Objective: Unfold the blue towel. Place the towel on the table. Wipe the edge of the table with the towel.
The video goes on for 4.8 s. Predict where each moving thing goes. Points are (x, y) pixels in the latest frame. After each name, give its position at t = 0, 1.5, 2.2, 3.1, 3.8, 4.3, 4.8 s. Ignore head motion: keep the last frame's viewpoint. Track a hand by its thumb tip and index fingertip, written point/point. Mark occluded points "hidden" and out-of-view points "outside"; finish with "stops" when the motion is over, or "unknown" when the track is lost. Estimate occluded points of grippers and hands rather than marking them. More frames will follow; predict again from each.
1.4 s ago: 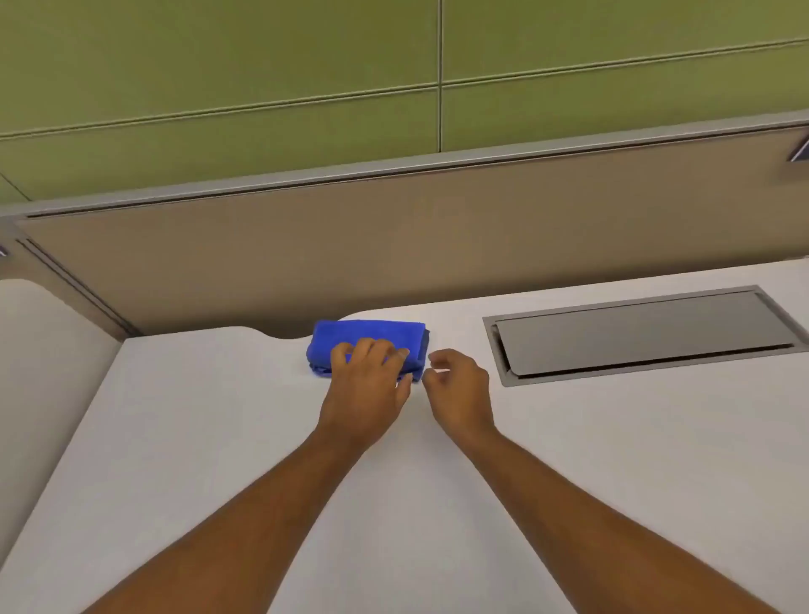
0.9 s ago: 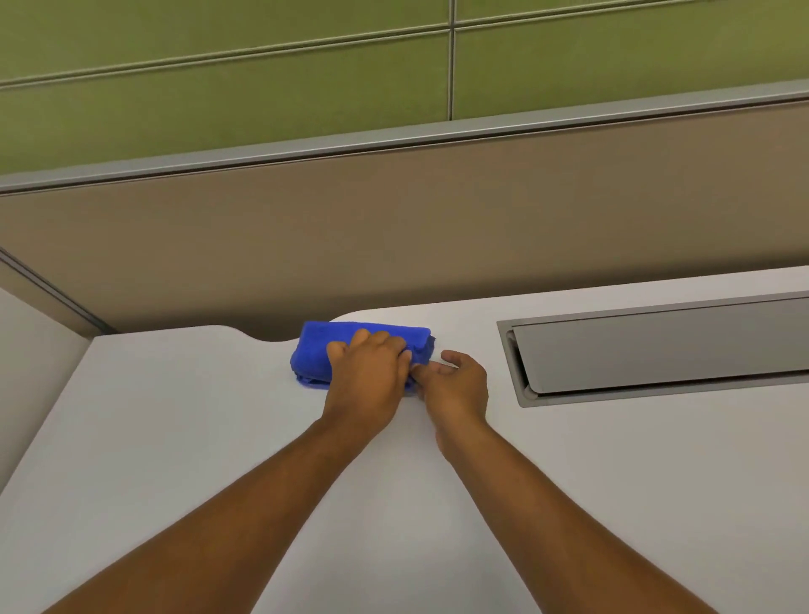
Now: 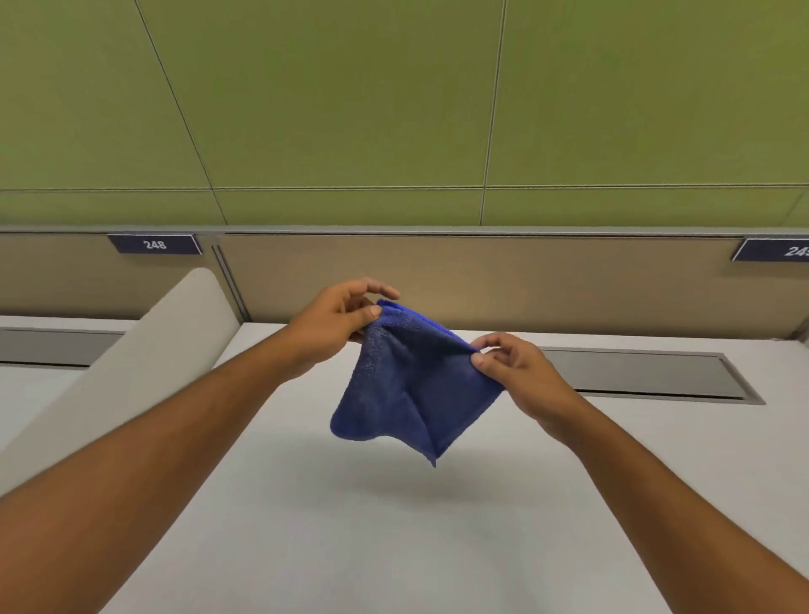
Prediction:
blue towel: (415, 382) (380, 419) (151, 552) outside outside outside outside
left hand: (377, 310)/(397, 303) (293, 353)/(306, 337) (15, 550)/(43, 539) outside outside outside outside
right hand: (475, 356)/(470, 354) (458, 377)/(447, 362) (208, 475)/(207, 482) outside outside outside outside

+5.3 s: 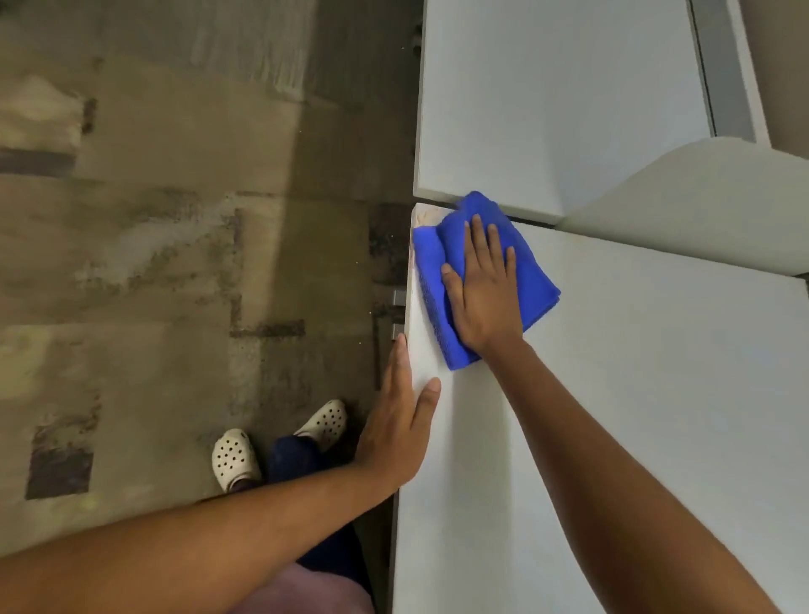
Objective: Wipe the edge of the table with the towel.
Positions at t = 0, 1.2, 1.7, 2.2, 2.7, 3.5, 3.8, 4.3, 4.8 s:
blue towel: (480, 279) (455, 262) (460, 324) (512, 271) (466, 270) (489, 278) (580, 305) (529, 302) (491, 351)
left hand: (432, 378)/(399, 333) (461, 426)/(400, 364) (461, 425)/(394, 363) (461, 427)/(394, 362) (464, 426)/(396, 362) (478, 447)/(401, 361) (476, 446)/(400, 363) (479, 448)/(403, 363) (478, 459)/(401, 365)
right hand: (445, 262)/(472, 223) (426, 257)/(424, 213) (425, 323)/(430, 268) (491, 256)/(502, 222) (431, 252)/(456, 214) (468, 266)/(474, 229) (556, 285)/(588, 264) (512, 289)/(527, 256) (452, 337)/(474, 288)

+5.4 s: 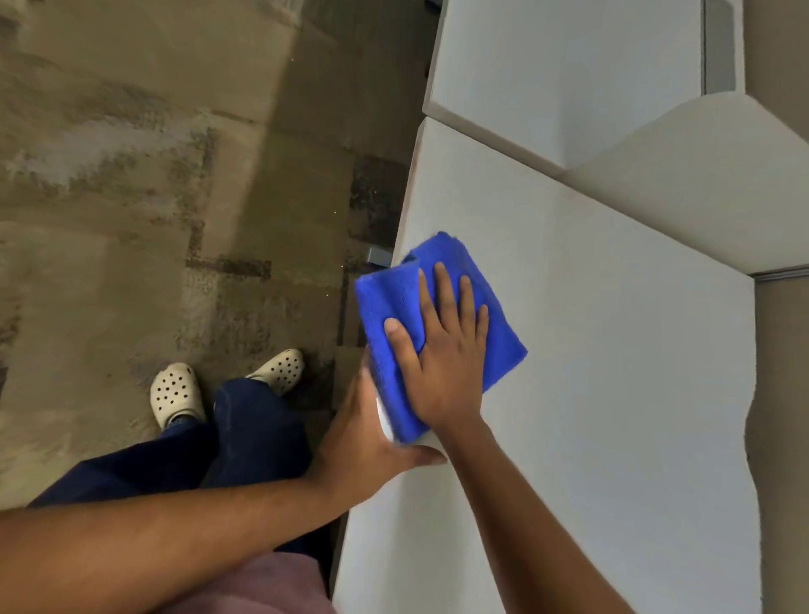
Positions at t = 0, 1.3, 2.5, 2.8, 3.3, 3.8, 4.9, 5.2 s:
blue towel: (436, 332) (525, 240) (427, 254) (428, 166) (418, 186) (464, 161) (414, 159) (399, 248)
left hand: (454, 452)/(387, 332) (455, 460)/(377, 336) (438, 352)/(394, 339) (436, 344)/(398, 316) (435, 342)/(390, 308) (434, 342)/(392, 306) (437, 347)/(396, 313) (435, 348)/(396, 320)
right hand: (396, 315)/(426, 272) (499, 219)/(526, 194) (398, 263)/(397, 243) (388, 148)/(414, 153) (383, 175)/(407, 187) (449, 128)/(461, 152) (399, 142)/(406, 160) (380, 265)/(381, 238)

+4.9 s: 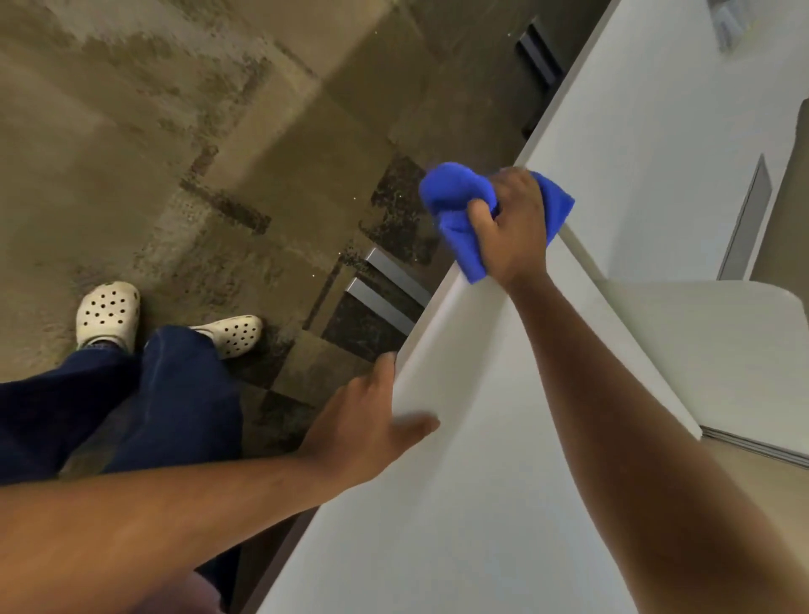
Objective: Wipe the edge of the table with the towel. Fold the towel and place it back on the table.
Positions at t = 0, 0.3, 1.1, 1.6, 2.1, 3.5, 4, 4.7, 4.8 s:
blue towel: (490, 215) (444, 300) (452, 290) (470, 302) (503, 377) (533, 332) (583, 341) (576, 346) (561, 344)
left hand: (443, 417)/(409, 360) (438, 416)/(406, 366) (437, 419)/(398, 381) (379, 350)/(368, 343) (532, 323)/(537, 299) (495, 259)/(497, 272) (597, 291)/(605, 298) (565, 306)/(585, 330) (525, 294)/(559, 326)
right hand: (485, 194)/(481, 212) (420, 310)/(427, 280) (434, 288)/(433, 275) (451, 311)/(469, 264) (557, 400)/(578, 384) (453, 391)/(474, 374) (566, 409)/(579, 408) (535, 380)/(563, 372) (509, 377)/(553, 371)

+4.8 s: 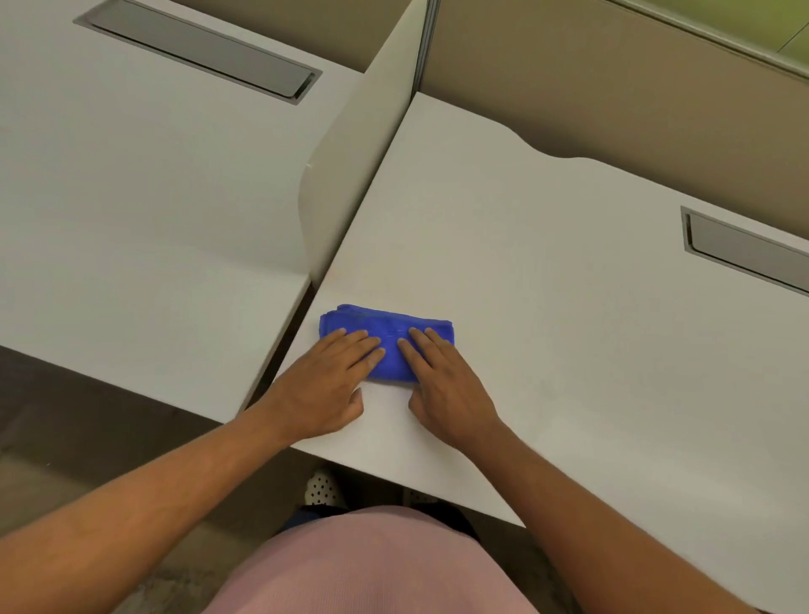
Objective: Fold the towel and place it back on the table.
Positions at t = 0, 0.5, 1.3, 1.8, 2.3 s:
blue towel: (387, 342) (449, 330) (638, 260) (670, 164) (642, 187)
left hand: (352, 389)/(372, 349) (402, 318)/(426, 295) (612, 245)/(603, 234) (623, 161)/(640, 151) (608, 193)/(616, 177)
right hand: (425, 387)/(411, 343) (508, 327)/(493, 318) (679, 260)/(672, 248) (704, 193)/(702, 176) (661, 207)/(663, 196)

